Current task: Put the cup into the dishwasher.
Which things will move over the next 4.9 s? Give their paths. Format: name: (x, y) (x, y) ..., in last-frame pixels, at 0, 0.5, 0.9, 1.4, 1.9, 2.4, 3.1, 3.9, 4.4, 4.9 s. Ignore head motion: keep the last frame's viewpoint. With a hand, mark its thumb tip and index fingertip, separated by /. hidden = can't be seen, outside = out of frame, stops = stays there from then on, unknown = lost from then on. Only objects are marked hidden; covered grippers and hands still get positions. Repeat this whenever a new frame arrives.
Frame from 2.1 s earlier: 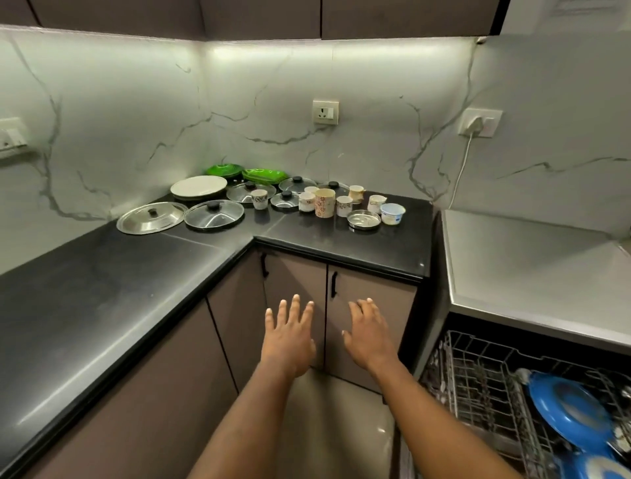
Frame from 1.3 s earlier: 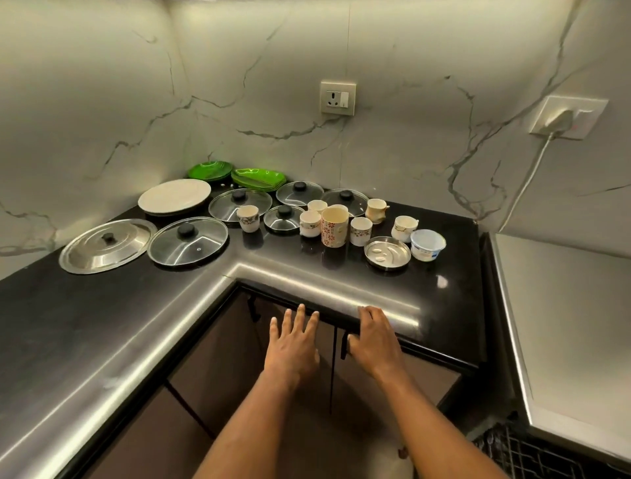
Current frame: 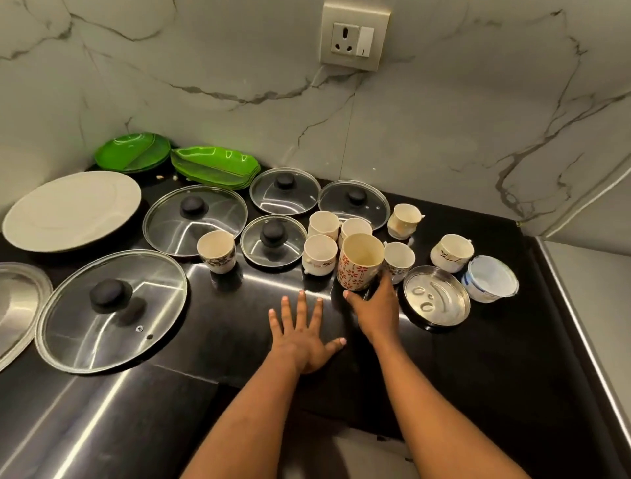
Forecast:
large cream mug with red flowers: (360, 263) (361, 260) (375, 292) (422, 366) outside outside outside outside outside outside
left hand: (344, 338)/(318, 297) (346, 339)/(321, 293) (343, 337)/(322, 293) (365, 393)/(351, 346) outside outside outside outside stops
right hand: (343, 293)/(377, 264) (337, 274)/(382, 258) (347, 308)/(393, 289) (391, 395)/(438, 359) outside outside outside outside outside outside

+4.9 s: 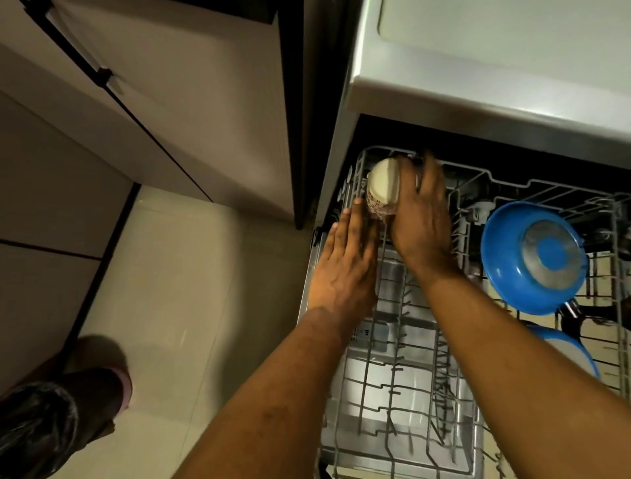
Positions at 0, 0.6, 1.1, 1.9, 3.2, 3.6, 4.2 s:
left hand: (362, 265)/(369, 205) (363, 338)/(356, 257) (338, 457)/(289, 284) unknown
right hand: (398, 212)/(407, 159) (415, 312)/(453, 256) (375, 401)/(457, 273) unknown

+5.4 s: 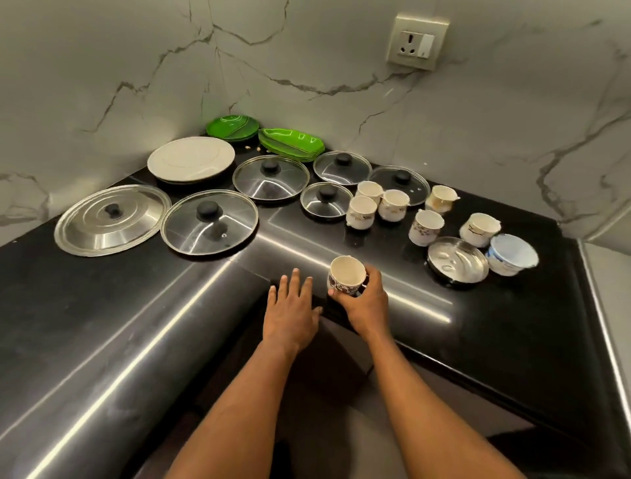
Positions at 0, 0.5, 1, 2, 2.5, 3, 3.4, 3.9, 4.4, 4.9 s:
small white patterned teacup: (346, 276) (411, 402) outside outside outside outside stops
left hand: (320, 305)/(309, 272) (361, 448)/(351, 390) outside outside outside outside outside outside outside (443, 444)/(434, 384)
right hand: (330, 295)/(356, 272) (387, 432)/(425, 399) outside outside outside outside outside outside outside (475, 435)/(512, 390)

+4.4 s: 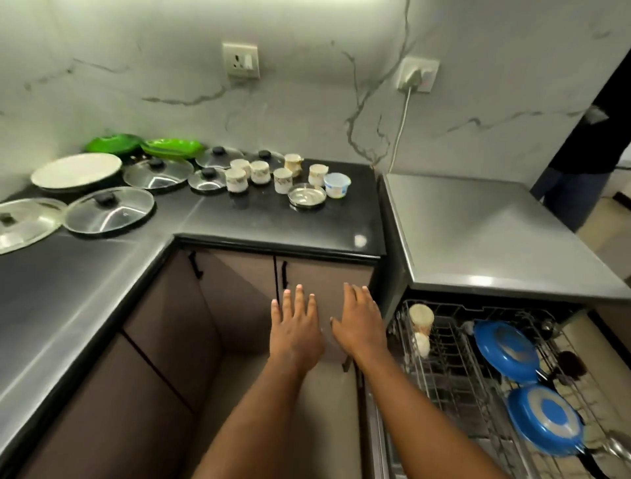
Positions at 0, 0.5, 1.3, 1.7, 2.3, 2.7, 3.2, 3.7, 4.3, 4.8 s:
small white floral teacup: (283, 180) (283, 180) (283, 180) (283, 180) (283, 180) (283, 180) (283, 180) (283, 178) (283, 172) (309, 189)
left hand: (319, 320)/(310, 287) (294, 269)/(285, 243) (316, 213)/(313, 195) (290, 201)/(289, 186) (288, 193)/(285, 192) (294, 192)/(290, 196) (285, 196)/(281, 198) (277, 204)/(271, 188) (277, 205)/(270, 190) (290, 213)/(285, 195)
right hand: (330, 312)/(349, 278) (309, 259)/(324, 232) (326, 200)/(334, 179) (299, 185)/(311, 167) (305, 182)/(316, 165) (307, 185)/(320, 167) (300, 186)/(310, 169) (271, 184)/(293, 174) (274, 178)/(292, 170) (297, 199)/(316, 187)

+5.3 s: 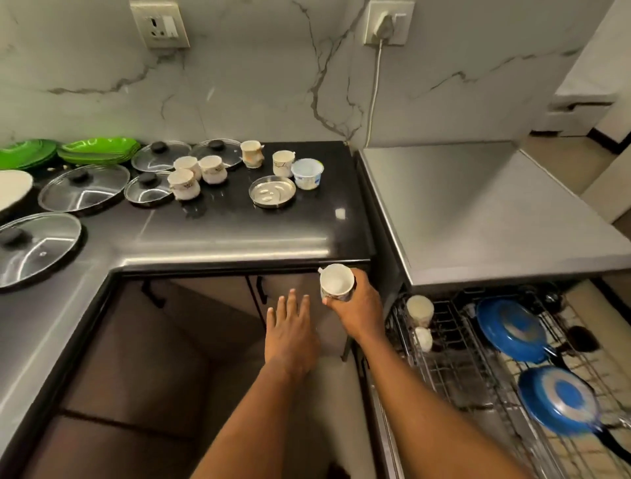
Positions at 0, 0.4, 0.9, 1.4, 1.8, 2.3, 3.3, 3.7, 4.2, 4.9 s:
small white floral teacup: (336, 282) (390, 383) (468, 402) (444, 371) (424, 361) (432, 360) stops
left hand: (314, 323)/(305, 288) (367, 422)/(351, 373) (456, 435)/(437, 387) (444, 412)/(430, 375) (439, 410)/(429, 375) (445, 411)/(431, 374) (321, 321)/(302, 285) (219, 280)/(200, 251) (183, 245)/(160, 220) (187, 248)/(160, 213)
right hand: (322, 302)/(343, 273) (375, 409)/(398, 368) (459, 422)/(479, 394) (441, 382)/(448, 354) (426, 375)/(424, 345) (434, 379)/(437, 344) (336, 309)/(338, 274) (240, 272)/(246, 239) (199, 207)/(204, 185) (184, 197)/(187, 176)

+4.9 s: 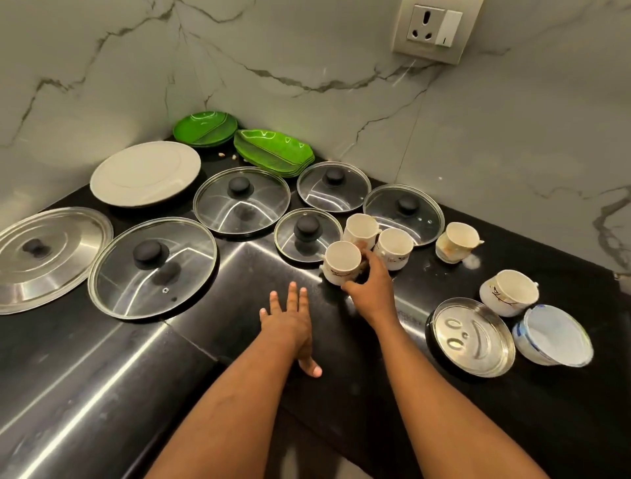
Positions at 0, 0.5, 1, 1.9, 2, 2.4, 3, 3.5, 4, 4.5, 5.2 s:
small rounded white patterned teacup: (342, 263) (345, 276) (388, 375) outside outside outside outside outside outside outside hidden
left hand: (314, 372)/(301, 287) (315, 371)/(303, 286) (335, 425)/(325, 366) outside outside outside outside outside outside outside outside/(378, 405)
right hand: (340, 285)/(356, 250) (329, 298)/(353, 264) (359, 407)/(397, 368) outside outside outside outside outside outside outside (432, 468)/(444, 414)

